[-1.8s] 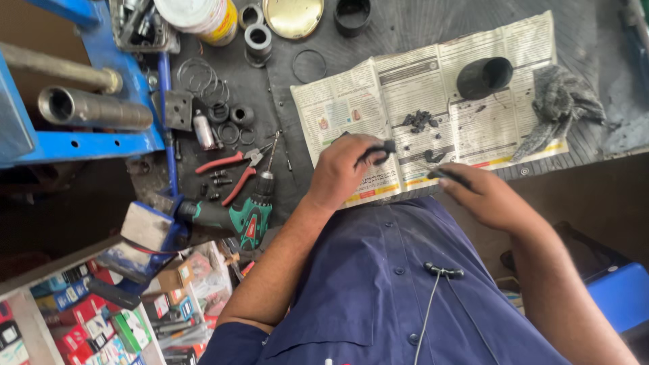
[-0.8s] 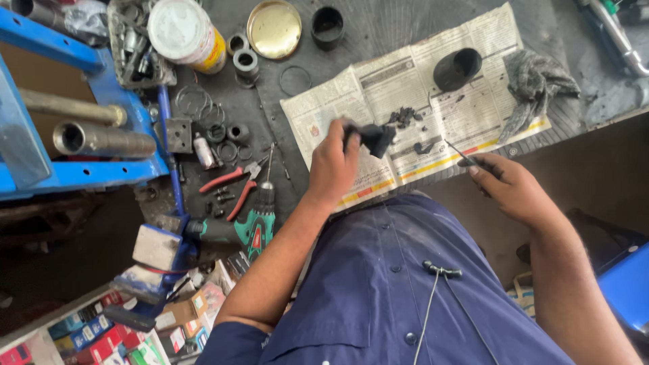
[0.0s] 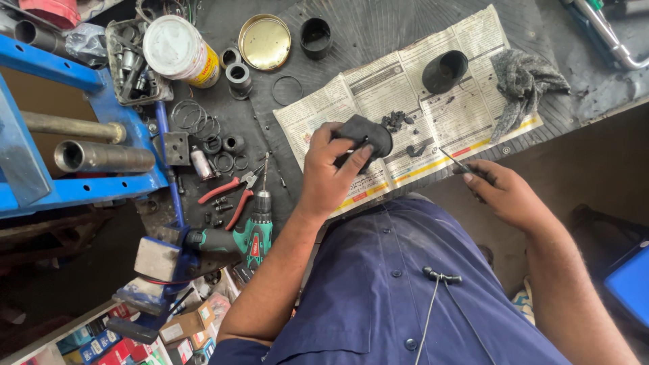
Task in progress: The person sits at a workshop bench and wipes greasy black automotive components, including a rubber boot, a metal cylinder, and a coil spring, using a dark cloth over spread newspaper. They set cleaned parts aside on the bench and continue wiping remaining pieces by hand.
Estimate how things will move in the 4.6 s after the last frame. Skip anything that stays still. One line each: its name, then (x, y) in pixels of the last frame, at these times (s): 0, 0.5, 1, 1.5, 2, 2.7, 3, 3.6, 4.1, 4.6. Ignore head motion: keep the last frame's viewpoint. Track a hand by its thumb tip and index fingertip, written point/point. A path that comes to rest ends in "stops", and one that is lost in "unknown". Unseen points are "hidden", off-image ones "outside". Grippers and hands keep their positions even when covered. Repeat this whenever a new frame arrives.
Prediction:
black cloth: (365, 136) (365, 132) (357, 144) (360, 147) (306, 135) (308, 160) stops
small screwdriver: (462, 165) (417, 150) (387, 168) (399, 161) (458, 138) (455, 146) (428, 152) (433, 121) (404, 140) (357, 149)
left hand: (366, 153)/(357, 145) (364, 134)/(362, 134) (348, 140)/(354, 141) (346, 142)/(351, 138) (310, 146)/(280, 131) (364, 193)/(360, 175) (367, 197)/(368, 183) (384, 153)/(376, 147) (397, 150)/(394, 140) (352, 158)/(340, 139)
right hand: (466, 180)/(461, 171) (394, 169)/(411, 146) (367, 158)/(370, 134) (384, 148)/(388, 139) (432, 137)/(437, 121) (436, 159)/(443, 141) (416, 166)/(415, 144) (421, 140)/(418, 121) (435, 158)/(423, 127) (434, 96)/(453, 46)

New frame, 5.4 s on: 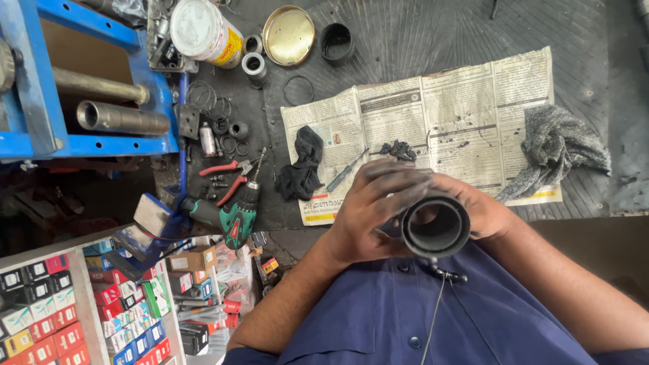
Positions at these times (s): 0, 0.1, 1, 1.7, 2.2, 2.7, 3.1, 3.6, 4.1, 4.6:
black cloth: (302, 166) (302, 166) (302, 166) (302, 166) (307, 154) (310, 147) (332, 162) (347, 146) stops
small screwdriver: (346, 171) (346, 171) (346, 171) (346, 171) (346, 171) (346, 171) (346, 171) (334, 173) (324, 175) (316, 176)
black hollow cylinder sleeve: (433, 222) (437, 210) (446, 217) (453, 167) (475, 162) (468, 155) (458, 169) (449, 170) (457, 172) (454, 163)
left hand: (432, 259)/(425, 190) (429, 247)/(423, 205) (427, 247)/(401, 224) (383, 182)/(382, 162) (326, 188)/(317, 181) (323, 166)/(318, 159) (300, 152)/(287, 144) (368, 161)/(363, 143) (358, 174)/(341, 169) (321, 176)/(312, 168)
right hand: (441, 219)/(414, 193) (447, 215)/(419, 181) (449, 218)/(424, 182) (449, 201)/(448, 141) (461, 192)/(467, 140) (458, 183)/(467, 130) (450, 199)/(453, 147) (443, 200)/(446, 148) (447, 202)/(454, 151) (444, 193)/(451, 139)

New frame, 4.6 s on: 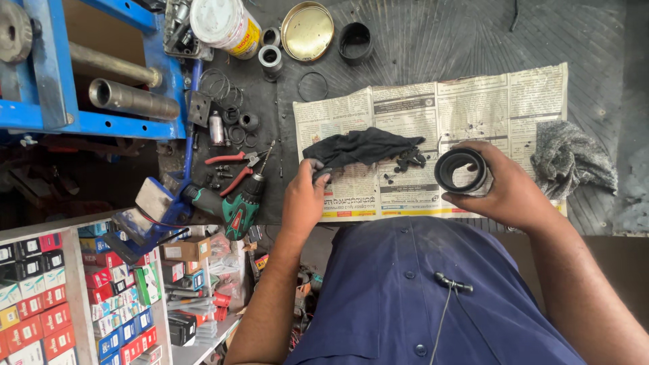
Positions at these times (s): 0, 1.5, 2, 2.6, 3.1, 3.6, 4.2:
black cloth: (359, 147) (377, 177) (391, 180) (371, 164) (373, 164) (376, 168) (378, 168)
small screwdriver: (322, 173) (377, 194) (396, 208) (382, 193) (389, 187) (399, 199) (387, 198)
black hollow cylinder sleeve: (462, 171) (422, 185) (422, 181) (427, 179) (428, 177) (428, 181) (429, 182)
left hand: (326, 174)/(317, 166) (361, 197)/(379, 182) (406, 212)/(391, 207) (379, 197)/(391, 179) (383, 196)/(395, 180) (396, 205)/(398, 196) (375, 208)/(385, 186)
right hand: (449, 201)/(460, 147) (424, 210)/(410, 160) (412, 204)/(412, 154) (423, 200)/(425, 154) (422, 198)/(424, 151) (420, 200)/(420, 156) (421, 203)/(421, 155)

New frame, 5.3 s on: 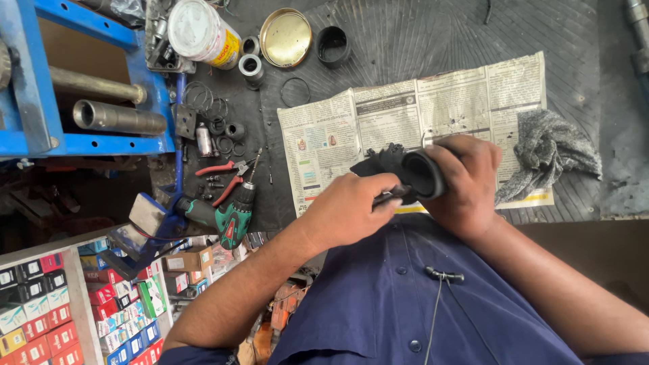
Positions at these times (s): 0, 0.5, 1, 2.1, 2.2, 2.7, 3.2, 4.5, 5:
black cloth: (380, 166) (379, 171) (380, 170) (357, 232) (347, 239) (341, 189) (309, 176) (326, 188) (326, 188)
small screwdriver: (390, 195) (393, 206) hidden (349, 235) (338, 245) (316, 230) (308, 190) (338, 203) (336, 204)
black hollow cylinder sleeve: (424, 174) (418, 187) (414, 193) (407, 218) (401, 228) (394, 213) (387, 221) (384, 203) (377, 207)
left hand: (397, 203)/(395, 192) (394, 210)/(396, 198) (386, 212)/(389, 204) (367, 250)/(371, 236) (360, 259)/(367, 245) (348, 238)/(353, 212) (322, 191)/(319, 172) (348, 205)/(350, 195) (348, 207)/(349, 198)
right hand: (409, 178)/(423, 145) (416, 211)/(413, 148) (410, 213)/(415, 168) (400, 255)/(396, 192) (387, 266)/(386, 198) (367, 219)/(397, 187) (360, 222)/(394, 202) (376, 216)/(389, 182) (369, 219)/(378, 183)

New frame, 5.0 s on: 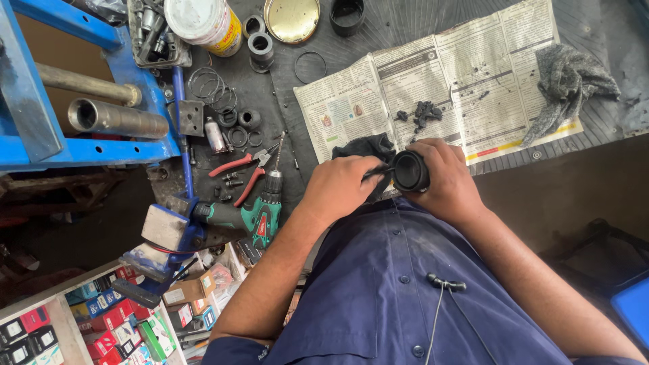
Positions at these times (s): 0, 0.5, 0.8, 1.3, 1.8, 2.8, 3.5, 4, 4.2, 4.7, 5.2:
black cloth: (367, 152) (367, 152) (367, 152) (371, 148) (387, 165) (374, 126) (456, 167) (448, 141) (409, 134) (333, 143) (341, 144)
small screwdriver: (377, 171) (367, 177) (334, 133) (310, 106) stops
black hollow cylinder sleeve: (411, 171) (427, 169) (439, 166) (443, 178) (412, 176) (456, 182) (489, 153) (489, 127) (537, 96) (574, 7) (516, 48)
left hand: (382, 177)/(380, 169) (373, 196)/(363, 175) (353, 141)/(339, 115) (360, 158)/(350, 153) (392, 176)/(385, 163) (388, 192)/(388, 166) (445, 188)/(456, 170) (452, 165)/(439, 127) (407, 131)/(403, 115) (322, 145)/(333, 122) (338, 150)/(345, 120)
right hand: (403, 188)/(410, 146) (409, 188)/(428, 145) (417, 186)/(439, 145) (420, 200)/(443, 154) (407, 197)/(410, 153) (465, 203)/(442, 165) (476, 186)/(470, 126) (475, 160)/(483, 111) (504, 129)/(547, 62) (539, 53)/outside (497, 63)/(532, 26)

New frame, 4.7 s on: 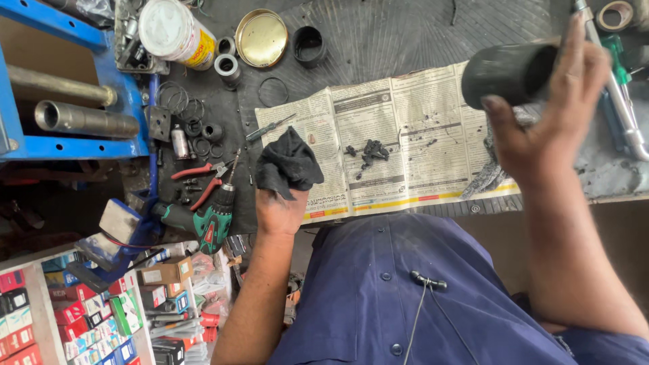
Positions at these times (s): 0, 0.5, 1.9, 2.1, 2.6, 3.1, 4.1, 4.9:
black cloth: (288, 165) (297, 167) (314, 166) (314, 166) (319, 165) (308, 170) (322, 189) (297, 201)
small screwdriver: (269, 128) (269, 128) (269, 128) (269, 128) (269, 128) (269, 128) (312, 183) (405, 202)
black hollow cylinder sleeve: (510, 76) (478, 98) (487, 111) (480, 111) (469, 115) (459, 117) stops
left hand: (269, 168)/(287, 146) (280, 176)/(299, 146) (226, 185)/(211, 182) (212, 192)/(198, 183) (310, 182)/(300, 169) (306, 182)/(297, 173) (300, 197)/(295, 177) (293, 205)/(294, 183)
right hand: (484, 111)/(580, 48) (463, 108)/(497, 79) (472, 124)/(510, 99) (470, 124)/(501, 97) (463, 133)/(487, 103) (334, 156)/(328, 133) (311, 188)/(315, 175) (433, 199)/(439, 190)

